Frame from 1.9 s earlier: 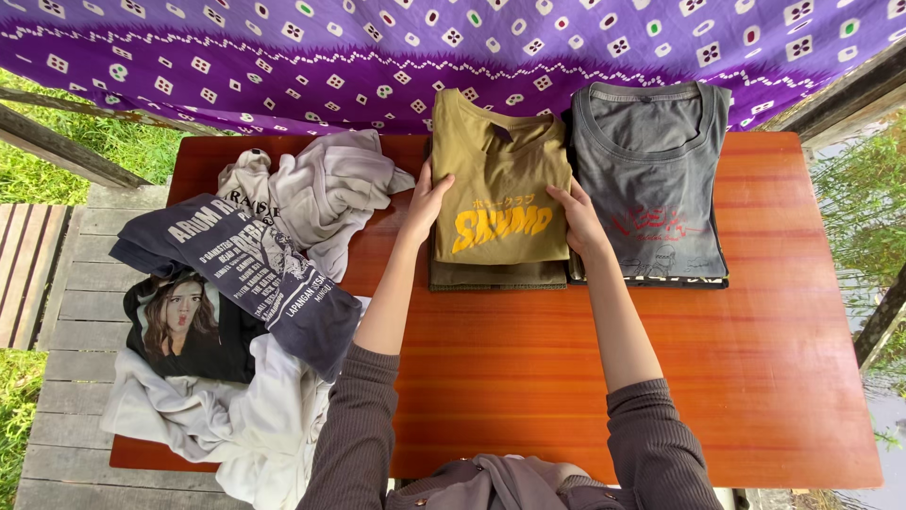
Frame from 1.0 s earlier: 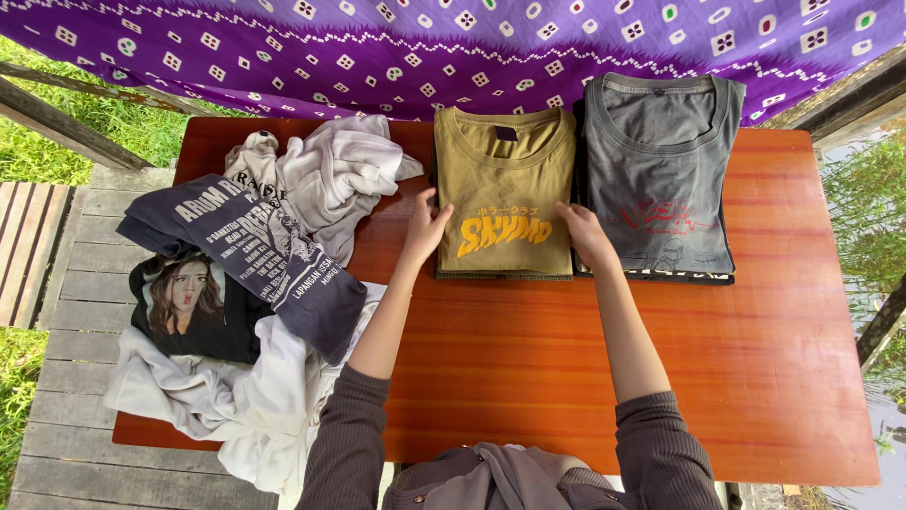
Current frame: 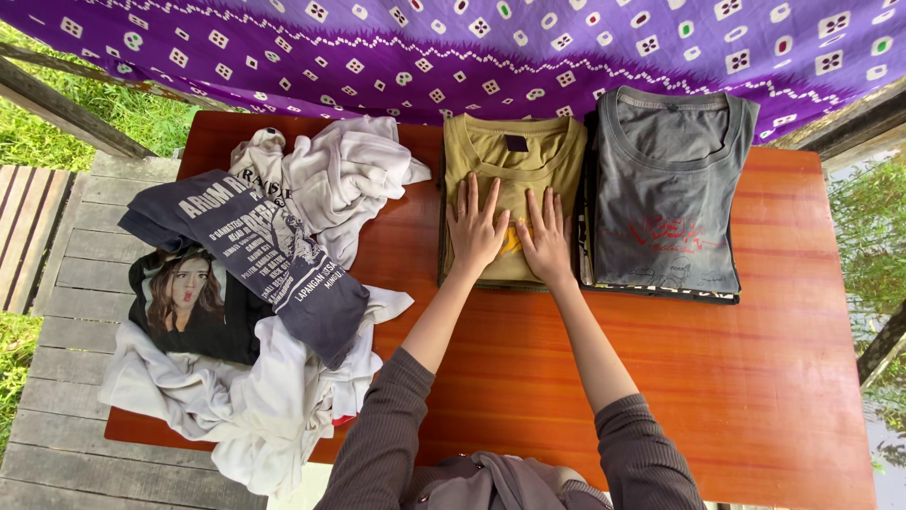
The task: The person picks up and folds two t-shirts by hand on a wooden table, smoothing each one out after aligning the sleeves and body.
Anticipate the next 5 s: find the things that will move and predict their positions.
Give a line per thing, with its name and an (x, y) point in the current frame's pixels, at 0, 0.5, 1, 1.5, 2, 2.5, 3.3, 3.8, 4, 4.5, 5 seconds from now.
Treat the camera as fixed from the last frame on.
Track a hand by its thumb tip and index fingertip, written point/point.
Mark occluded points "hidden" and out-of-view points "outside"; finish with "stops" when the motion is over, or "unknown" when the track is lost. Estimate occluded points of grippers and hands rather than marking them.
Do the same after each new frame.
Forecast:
navy t-shirt with white text: (252, 255) (252, 255) (282, 239) (420, 301) (569, 305) (558, 302) (518, 321) (489, 377) (513, 361) (508, 332) (508, 332)
white t-shirt: (278, 377) (278, 377) (278, 377) (278, 377) (319, 319) (230, 193) (311, 257) stops
left hand: (507, 212)/(497, 180) (385, 243)/(344, 218) (320, 284)/(305, 258) (349, 287)/(335, 272) (330, 309)/(296, 277) (246, 234)/(173, 201) (401, 301)/(397, 292) (156, 379)/(190, 356) (211, 243)/(245, 247) (493, 367)/(490, 361) (527, 437)/(518, 393)
right hand: (517, 223)/(530, 190) (524, 278)/(526, 251) (498, 314)/(482, 300) (545, 334)/(538, 315) (757, 352)/(783, 348) (610, 341)/(620, 327) (595, 323)/(642, 310) (723, 401)/(720, 383) (723, 351)/(723, 335) (548, 424)/(541, 420) (534, 419)/(540, 396)

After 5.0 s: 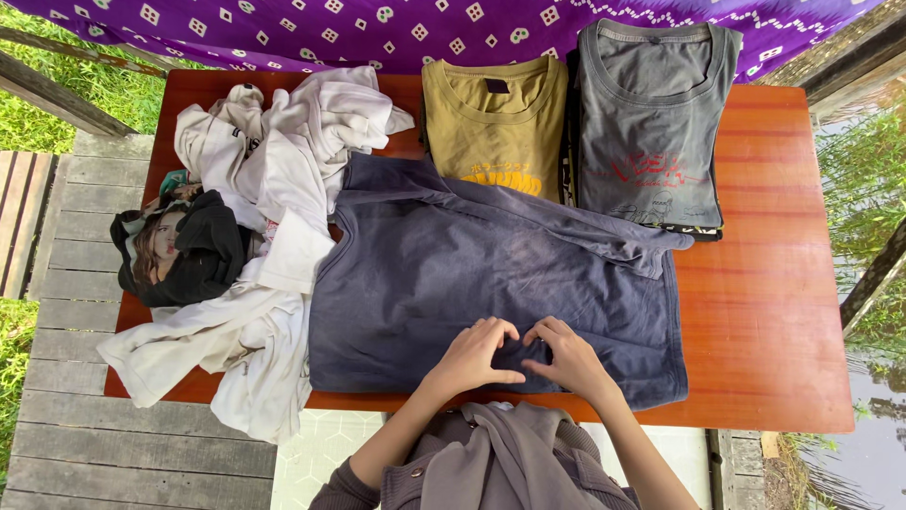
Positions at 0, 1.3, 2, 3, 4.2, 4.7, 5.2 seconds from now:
navy t-shirt with white text: (495, 280) (480, 259) (465, 259) (508, 258) (491, 282) (508, 225) (524, 159)
left hand: (519, 381)/(510, 341) (330, 295)/(321, 274) (335, 283)/(307, 237) (316, 223)/(315, 215) (270, 256)/(274, 250) (215, 139)/(219, 138) (219, 175)/(227, 189)
right hand: (526, 366)/(531, 344) (799, 329)/(782, 315) (567, 311)/(576, 301) (701, 276)/(691, 261) (745, 305)/(728, 311) (806, 172)/(787, 177) (900, 238)/(883, 239)

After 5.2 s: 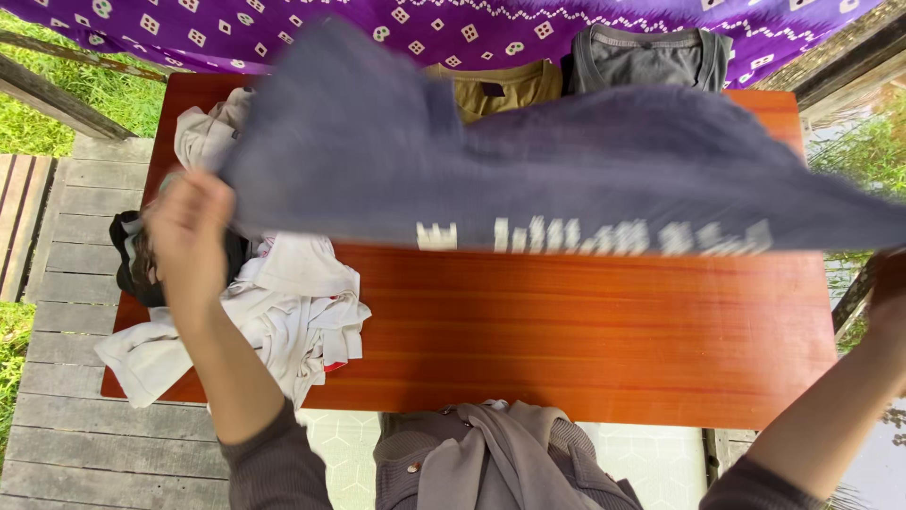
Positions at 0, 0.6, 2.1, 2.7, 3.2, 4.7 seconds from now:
navy t-shirt with white text: (524, 170) (533, 233) (528, 267) (528, 267) (544, 274) (535, 275)
left hand: (219, 186)/(226, 200) (331, 288)/(335, 292) (472, 305)/(458, 270) (455, 300)/(440, 268) (385, 234)/(373, 217) (384, 321)/(362, 291)
right hand: (896, 248)/(879, 249) (742, 294)/(734, 300) (598, 299)/(641, 278) (599, 310)/(638, 288) (469, 271)/(472, 251) (459, 322)/(454, 310)

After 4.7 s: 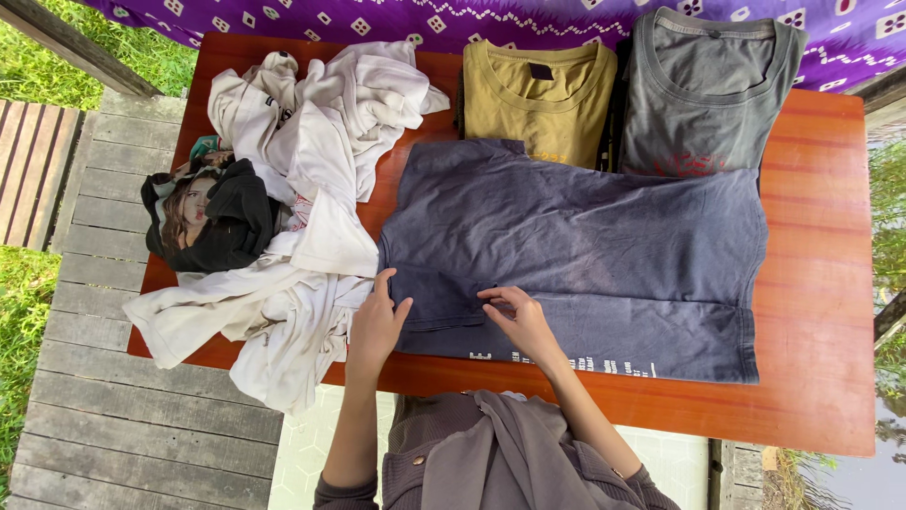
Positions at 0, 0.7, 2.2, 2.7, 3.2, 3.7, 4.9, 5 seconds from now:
left hand: (410, 300)/(390, 269) (388, 306)/(395, 269) (506, 294)/(504, 276) (515, 293)/(498, 285) (511, 290)/(495, 290) (502, 287)/(497, 289) (549, 327)/(554, 299) (560, 343)/(564, 301)
right hand: (487, 308)/(482, 295) (481, 311)/(487, 270) (563, 303)/(566, 288) (560, 303)/(574, 291) (721, 303)/(732, 307) (750, 325)/(756, 326) (612, 320)/(649, 293) (574, 324)/(603, 290)

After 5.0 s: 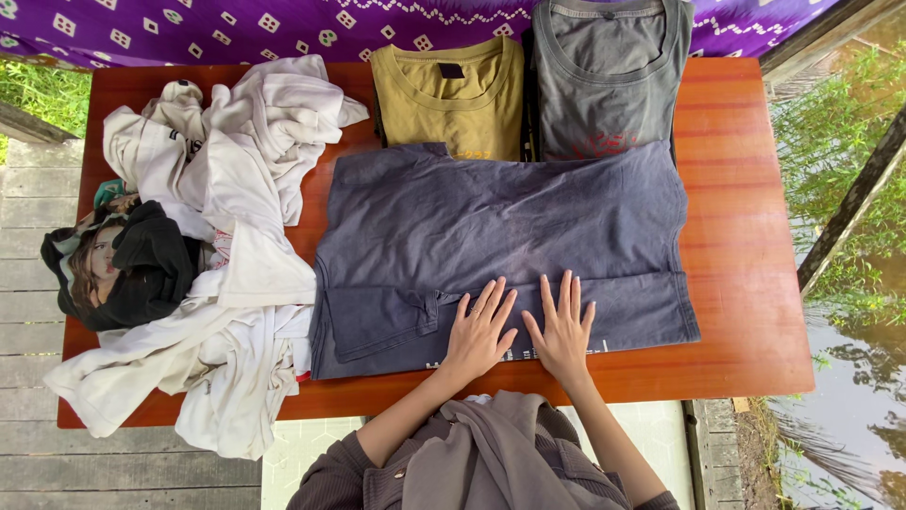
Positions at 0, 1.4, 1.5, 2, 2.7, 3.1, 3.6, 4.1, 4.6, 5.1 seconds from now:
navy t-shirt with white text: (503, 255) (503, 255) (502, 254) (501, 253) (503, 252) (502, 255) (506, 273) (503, 286) (499, 291) (499, 293)
left hand: (515, 333)/(512, 291) (334, 167)/(315, 149) (324, 149)/(315, 137) (307, 148)/(309, 154) (324, 148)/(326, 130) (331, 151)/(337, 142) (313, 194)/(322, 195) (339, 305)/(348, 299) (320, 257)/(303, 237) (336, 258)/(320, 232)
right hand: (526, 311)/(548, 273) (662, 184)/(681, 166) (663, 167)/(665, 139) (667, 169)/(668, 159) (686, 167)/(685, 166) (668, 184)/(673, 171) (698, 205)/(706, 200) (686, 257)/(698, 254) (679, 255)/(694, 240) (667, 265)/(689, 250)

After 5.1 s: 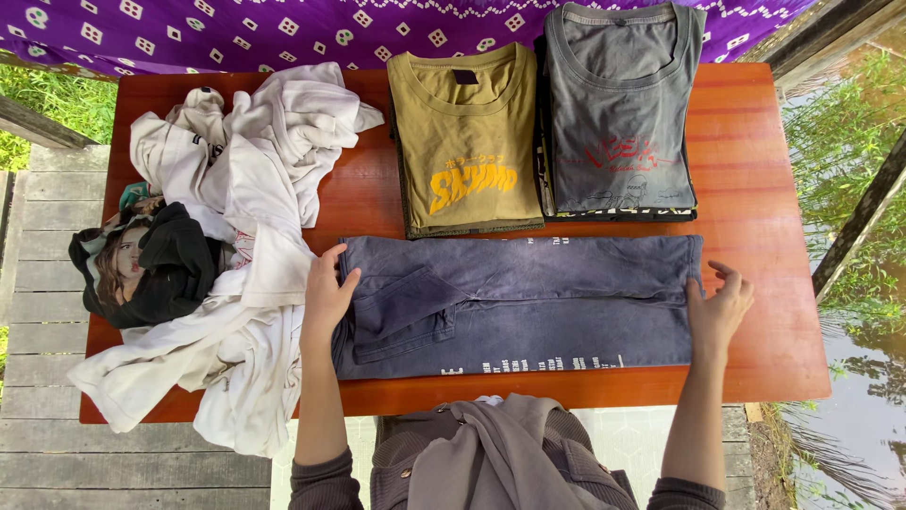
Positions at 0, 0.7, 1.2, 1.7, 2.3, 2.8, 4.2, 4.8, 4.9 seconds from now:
left hand: (359, 269)/(343, 243) (375, 306)/(367, 293) (383, 304)/(374, 305) (381, 315)/(367, 262) (378, 339)/(380, 326) (385, 330)/(377, 327) (437, 283)/(421, 251) (396, 268)/(370, 239) (414, 274)/(389, 243)
right hand: (687, 280)/(710, 266) (442, 294)/(440, 263) (438, 304)/(454, 295) (448, 298)/(460, 302) (462, 322)/(451, 313) (472, 325)/(459, 315) (461, 299)/(476, 257) (474, 296)/(483, 262) (492, 293)/(495, 268)

